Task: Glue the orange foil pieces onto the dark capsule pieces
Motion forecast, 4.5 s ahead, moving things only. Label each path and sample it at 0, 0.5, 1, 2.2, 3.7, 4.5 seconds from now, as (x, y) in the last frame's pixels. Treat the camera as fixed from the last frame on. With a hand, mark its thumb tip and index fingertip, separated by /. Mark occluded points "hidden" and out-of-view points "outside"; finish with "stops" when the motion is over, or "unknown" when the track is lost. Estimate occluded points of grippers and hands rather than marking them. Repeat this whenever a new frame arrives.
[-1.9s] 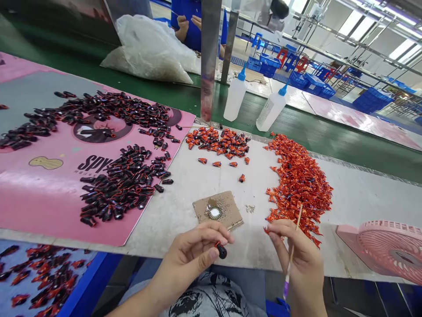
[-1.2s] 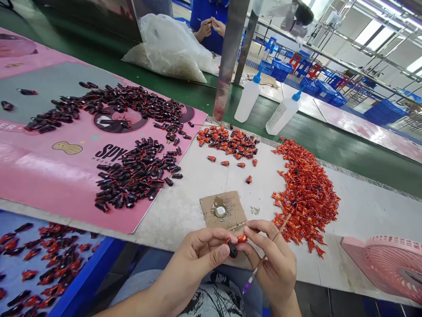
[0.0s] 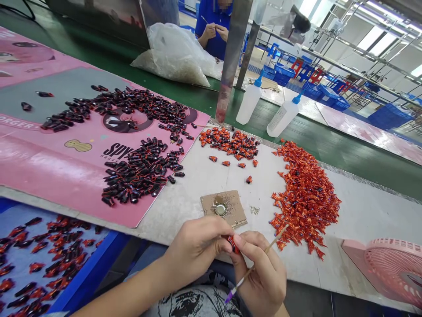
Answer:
wooden glue stick with purple end: (257, 262) (257, 264) (262, 255) (269, 258) (254, 236) (248, 221)
dark capsule piece: (232, 244) (232, 253) (234, 247) (238, 245) (260, 178) (260, 178)
orange foil piece: (235, 246) (236, 254) (237, 246) (242, 245) (258, 177) (258, 177)
left hand: (233, 238)/(237, 249) (230, 247)/(238, 257) (235, 244)/(228, 260) (221, 230)/(219, 219) (171, 178)/(183, 185) (198, 204)/(201, 202)
right hand: (235, 246)/(229, 238) (233, 249)/(228, 247) (235, 258)/(235, 234) (243, 251)/(240, 238) (239, 219)/(232, 227) (235, 210)/(229, 220)

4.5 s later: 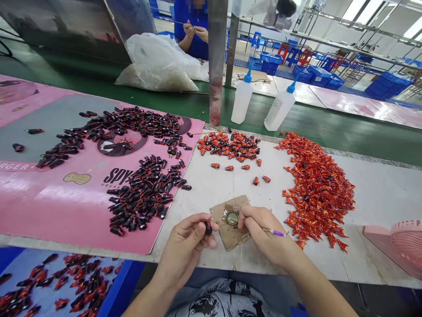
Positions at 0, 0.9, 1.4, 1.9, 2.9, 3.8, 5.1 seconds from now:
wooden glue stick with purple end: (262, 228) (278, 233) (264, 239) (264, 230) (267, 239) (279, 250) (298, 216)
dark capsule piece: (208, 228) (215, 223) (216, 227) (218, 227) (219, 230) (223, 233) (218, 235)
left hand: (208, 223)/(210, 218) (216, 224)/(212, 214) (218, 227)/(214, 216) (220, 228)/(216, 218) (223, 229)/(219, 223) (227, 232)/(224, 225) (221, 235)/(220, 222)
right hand: (247, 218)/(243, 231) (258, 223)/(253, 238) (247, 228)/(242, 244) (229, 224)/(234, 236) (237, 229)/(232, 244) (249, 234)/(239, 250) (286, 193)/(281, 194)

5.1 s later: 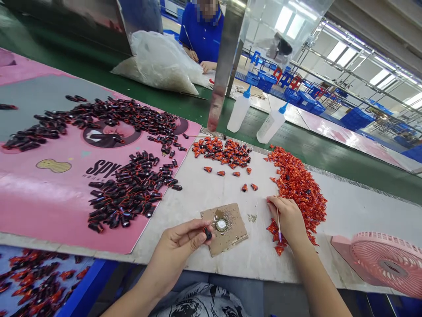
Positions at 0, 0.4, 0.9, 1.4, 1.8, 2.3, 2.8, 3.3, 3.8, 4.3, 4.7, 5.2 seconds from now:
wooden glue stick with purple end: (278, 222) (279, 261) (274, 264) (281, 274) (283, 277) (278, 275) (273, 271) (267, 270) (273, 201) (287, 238) (253, 247) (248, 237)
dark capsule piece: (208, 234) (219, 240) (231, 254) (253, 257) (256, 263) (250, 275) (246, 268) (247, 272) (261, 183) (252, 174) stops
orange foil piece: hidden (239, 234) (246, 255) (257, 257) (259, 263) (256, 277) (248, 270) (253, 270) (266, 184) (251, 174) stops
dark capsule piece: hidden hidden hidden hidden hidden hidden hidden hidden hidden (188, 198) (204, 228) (198, 226)
left hand: (212, 233)/(210, 223) (220, 238)/(224, 229) (233, 254)/(237, 244) (263, 260)/(254, 250) (264, 262)/(256, 252) (252, 264)/(262, 276) (250, 258)/(244, 282) (250, 276)/(248, 291) (177, 207)/(195, 199) (183, 202)/(194, 195) (203, 225)/(203, 227) (202, 230)/(204, 220)
right hand: (269, 200)/(265, 201) (244, 238)/(249, 240) (253, 262)/(244, 262) (257, 265)/(255, 253) (252, 271)/(258, 259) (252, 272)/(250, 273) (248, 272)/(245, 262) (256, 284)/(248, 281) (251, 183)/(262, 189) (267, 206)/(257, 203) (238, 232)/(232, 241) (235, 223)/(232, 235)

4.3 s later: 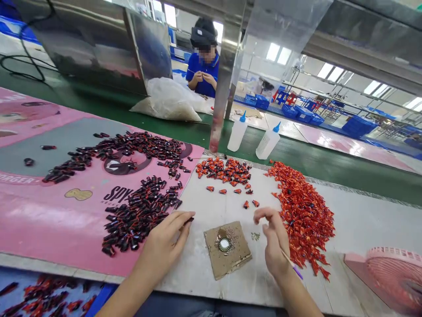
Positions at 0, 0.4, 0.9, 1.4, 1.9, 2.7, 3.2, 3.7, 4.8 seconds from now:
wooden glue stick with purple end: (286, 256) (254, 268) (249, 257) (255, 250) (264, 268) (264, 281) (253, 267) (266, 278) (270, 278)
dark capsule piece: (190, 218) (205, 249) (200, 247) (204, 251) (213, 257) (216, 267) (212, 261) (216, 263) (223, 267)
left hand: (186, 222)/(196, 215) (205, 245)/(204, 247) (203, 250)/(205, 240) (205, 249)/(208, 241) (215, 256)/(213, 249) (217, 266)/(218, 260) (210, 261)/(211, 252) (216, 262)/(217, 253) (226, 270)/(227, 258)
right hand: (264, 223)/(255, 220) (239, 252)/(233, 262) (235, 242)/(233, 255) (240, 232)/(231, 242) (254, 246)/(231, 268) (242, 274)/(226, 286) (230, 255)/(230, 270) (254, 277)/(230, 279) (263, 272)/(236, 278)

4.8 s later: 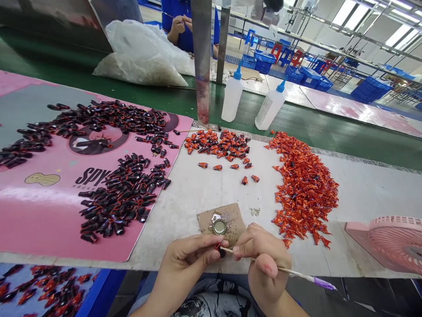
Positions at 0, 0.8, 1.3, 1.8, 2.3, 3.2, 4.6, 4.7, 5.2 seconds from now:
wooden glue stick with purple end: (277, 268) (314, 272) (284, 187) outside outside hidden (273, 280) (267, 275) (260, 272)
dark capsule piece: (220, 250) (218, 250) (216, 268) (204, 300) outside outside (233, 275) (232, 274) (236, 253)
orange foil piece: hidden hidden hidden (239, 260) (211, 308) outside (237, 272) (238, 272) (238, 250)
left hand: (224, 251)/(224, 241) (218, 251)/(218, 242) (222, 275)/(215, 257) unknown
right hand: (268, 265)/(234, 263) (280, 242)/(266, 225) (278, 172)/(278, 170) (237, 267)/(233, 255) outside unknown

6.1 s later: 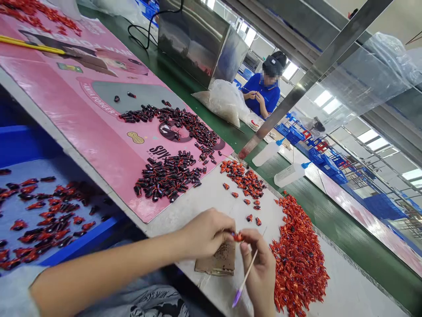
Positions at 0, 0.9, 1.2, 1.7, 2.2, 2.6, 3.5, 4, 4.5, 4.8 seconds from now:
wooden glue stick with purple end: (245, 277) (240, 259) (242, 258) (242, 262) (248, 255) (269, 262) (257, 266) (249, 250) (261, 263) (258, 263)
dark capsule piece: (235, 236) (240, 203) stops
orange foil piece: (239, 237) (239, 205) stops
dark capsule piece: hidden hidden (209, 218) (211, 234) (219, 243) (218, 242) (224, 247) stops
right hand: (243, 241)/(239, 236) (229, 249)/(231, 258) (230, 247)/(232, 256) (230, 249)/(233, 255) (236, 243)/(240, 253) (248, 246)/(247, 255) (238, 250)/(236, 261) (242, 238)/(233, 240) (243, 247)/(240, 260) (242, 248)/(238, 262)

